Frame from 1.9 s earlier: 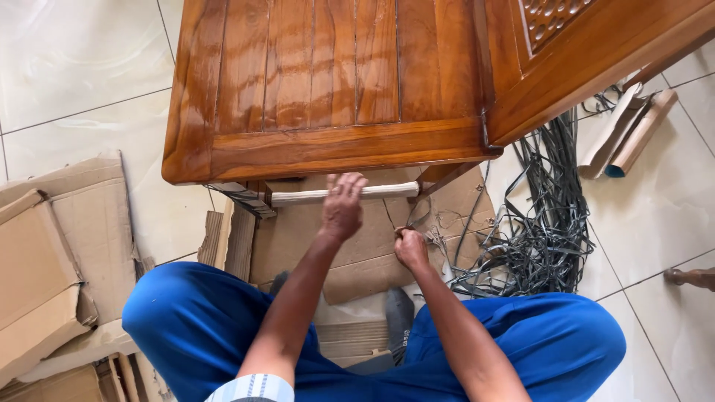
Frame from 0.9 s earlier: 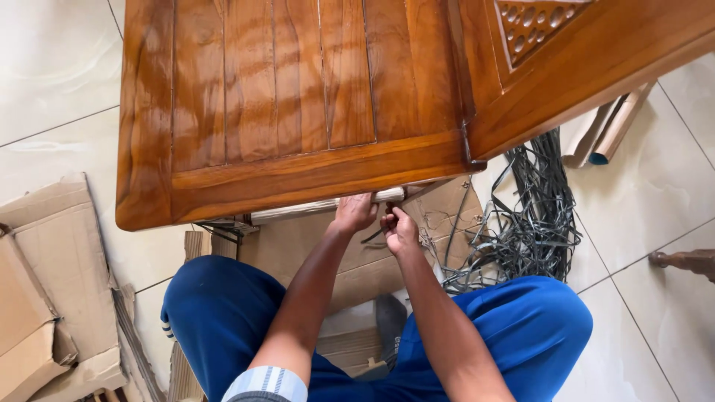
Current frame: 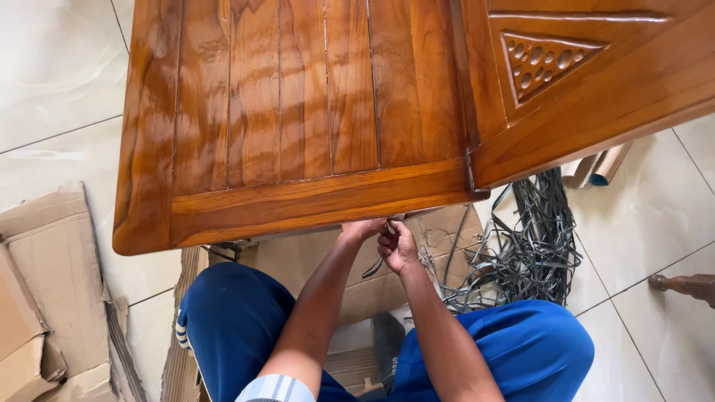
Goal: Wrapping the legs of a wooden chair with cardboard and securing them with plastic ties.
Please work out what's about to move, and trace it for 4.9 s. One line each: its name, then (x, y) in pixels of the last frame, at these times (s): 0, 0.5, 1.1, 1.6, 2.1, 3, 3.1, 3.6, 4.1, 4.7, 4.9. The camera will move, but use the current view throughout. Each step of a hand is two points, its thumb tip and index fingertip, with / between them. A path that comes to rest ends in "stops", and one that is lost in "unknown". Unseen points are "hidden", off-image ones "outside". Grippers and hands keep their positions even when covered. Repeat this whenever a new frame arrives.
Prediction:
dark plastic tie: (387, 232) (387, 232) (385, 234) (389, 217) (387, 208) (391, 212) (393, 216) (388, 222) (387, 218) (389, 213) (393, 208)
left hand: (388, 209)/(378, 218) (387, 209)/(375, 214) (384, 210)/(370, 215) (390, 197)/(373, 205) (386, 204)/(370, 207) (360, 212)/(361, 198) (361, 216)/(361, 201) (381, 220)/(378, 213) (375, 209)/(373, 204) (390, 200)/(391, 194) (393, 204)/(397, 199)
right hand: (391, 219)/(389, 222) (390, 220)/(388, 226) (389, 228)/(386, 225) (392, 225)/(388, 229) (397, 190)/(390, 198) (393, 227)/(395, 216) (389, 226)/(392, 217) (389, 231)/(386, 219) (388, 224)/(386, 226) (394, 227)/(394, 217) (392, 220)/(392, 219)

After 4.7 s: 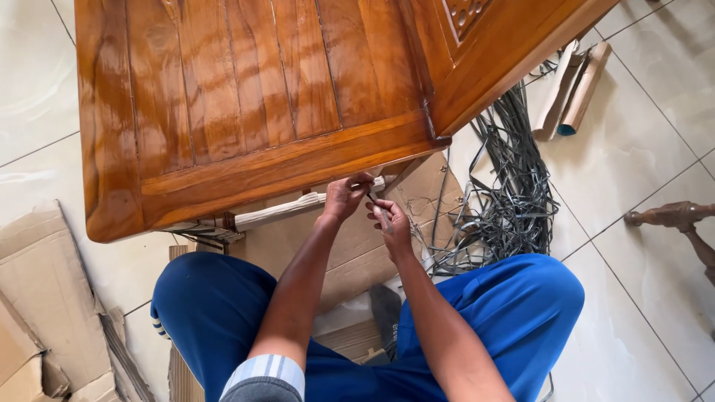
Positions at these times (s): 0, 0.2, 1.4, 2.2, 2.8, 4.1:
left hand: (371, 186)/(372, 179) (374, 189)/(377, 183) (375, 193)/(376, 186) (357, 189)/(359, 190) (363, 190)/(366, 193) (373, 196)/(370, 192)
right hand: (377, 210)/(376, 201) (374, 203)/(374, 202) (380, 195)/(375, 194) (382, 203)/(382, 205) (378, 201)/(376, 198) (376, 194)/(379, 193)

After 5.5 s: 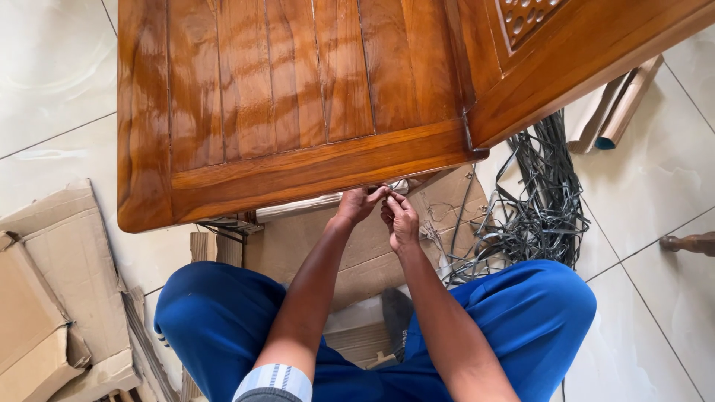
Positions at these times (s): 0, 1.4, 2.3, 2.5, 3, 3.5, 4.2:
dark plastic tie: hidden hidden hidden hidden (404, 242) (394, 240) (362, 230)
left hand: (389, 192)/(385, 189) (384, 196)/(381, 181) (413, 253)/(419, 248) (413, 250)/(418, 243) (404, 221)/(412, 228) (395, 221)/(400, 217) (357, 212)/(360, 209)
right hand: (389, 197)/(389, 194) (394, 239)/(392, 237) (455, 245)/(460, 237) (455, 241)/(459, 227) (396, 261)/(399, 258) (397, 257)/(399, 244) (365, 235)/(364, 230)

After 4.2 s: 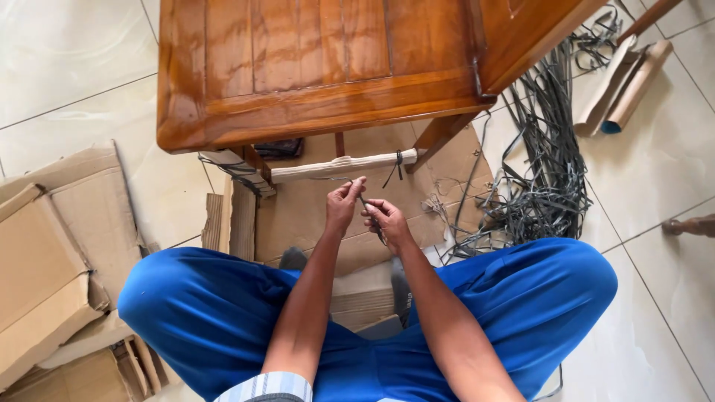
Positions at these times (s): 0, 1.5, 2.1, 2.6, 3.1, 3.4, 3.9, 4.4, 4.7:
dark plastic tie: (364, 201) (396, 203) (435, 222) (417, 201) (394, 179) (389, 183) (388, 198) (361, 180) (361, 180)
left hand: (361, 182)/(363, 179) (357, 162)/(360, 150) (417, 224)/(424, 225) (425, 214)/(421, 207) (391, 172)/(403, 181) (373, 166)/(381, 170) (356, 154)/(358, 147) (358, 156)/(358, 159) (360, 153)/(355, 163)
right hand: (367, 206)/(367, 202) (402, 211)/(401, 210) (445, 218)/(442, 215) (422, 200)/(416, 196) (410, 184)/(404, 180) (398, 185)/(399, 189) (387, 195)/(384, 198) (364, 172)/(366, 169) (362, 175)/(365, 173)

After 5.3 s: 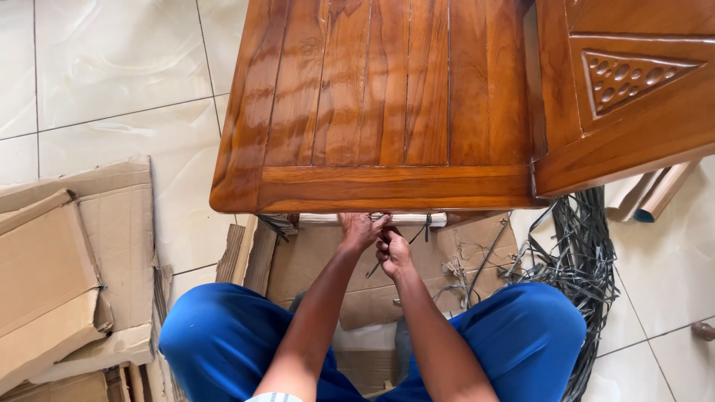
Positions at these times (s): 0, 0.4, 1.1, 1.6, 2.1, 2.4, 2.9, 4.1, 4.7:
dark plastic tie: (382, 232) (385, 229) (386, 215) (387, 212) (386, 215) (382, 218) stops
left hand: (388, 215)/(373, 225) (385, 216)/(386, 212) (382, 215)/(383, 212) (382, 217)/(384, 213) (380, 213)/(380, 212) (380, 214)/(374, 214) (380, 215)/(376, 212) (380, 219)/(383, 216) (381, 217)/(384, 214)
right hand: (383, 230)/(388, 229) (385, 231)/(384, 236) (391, 214)/(392, 220) (391, 201)/(390, 206) (399, 218)/(391, 227) (384, 224)/(383, 220) (378, 227)/(376, 222) (386, 220)/(389, 220) (384, 221)/(384, 217)

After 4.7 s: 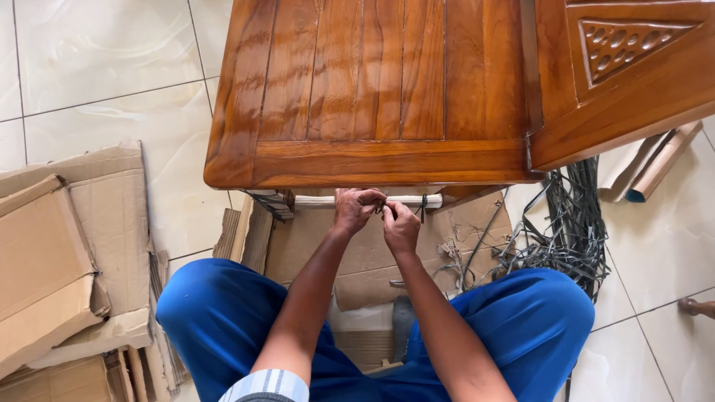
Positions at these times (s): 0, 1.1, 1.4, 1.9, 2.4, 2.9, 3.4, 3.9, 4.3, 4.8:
left hand: (381, 204)/(384, 200) (372, 194)/(370, 196) (367, 193)/(365, 193) (379, 198)/(378, 201) stops

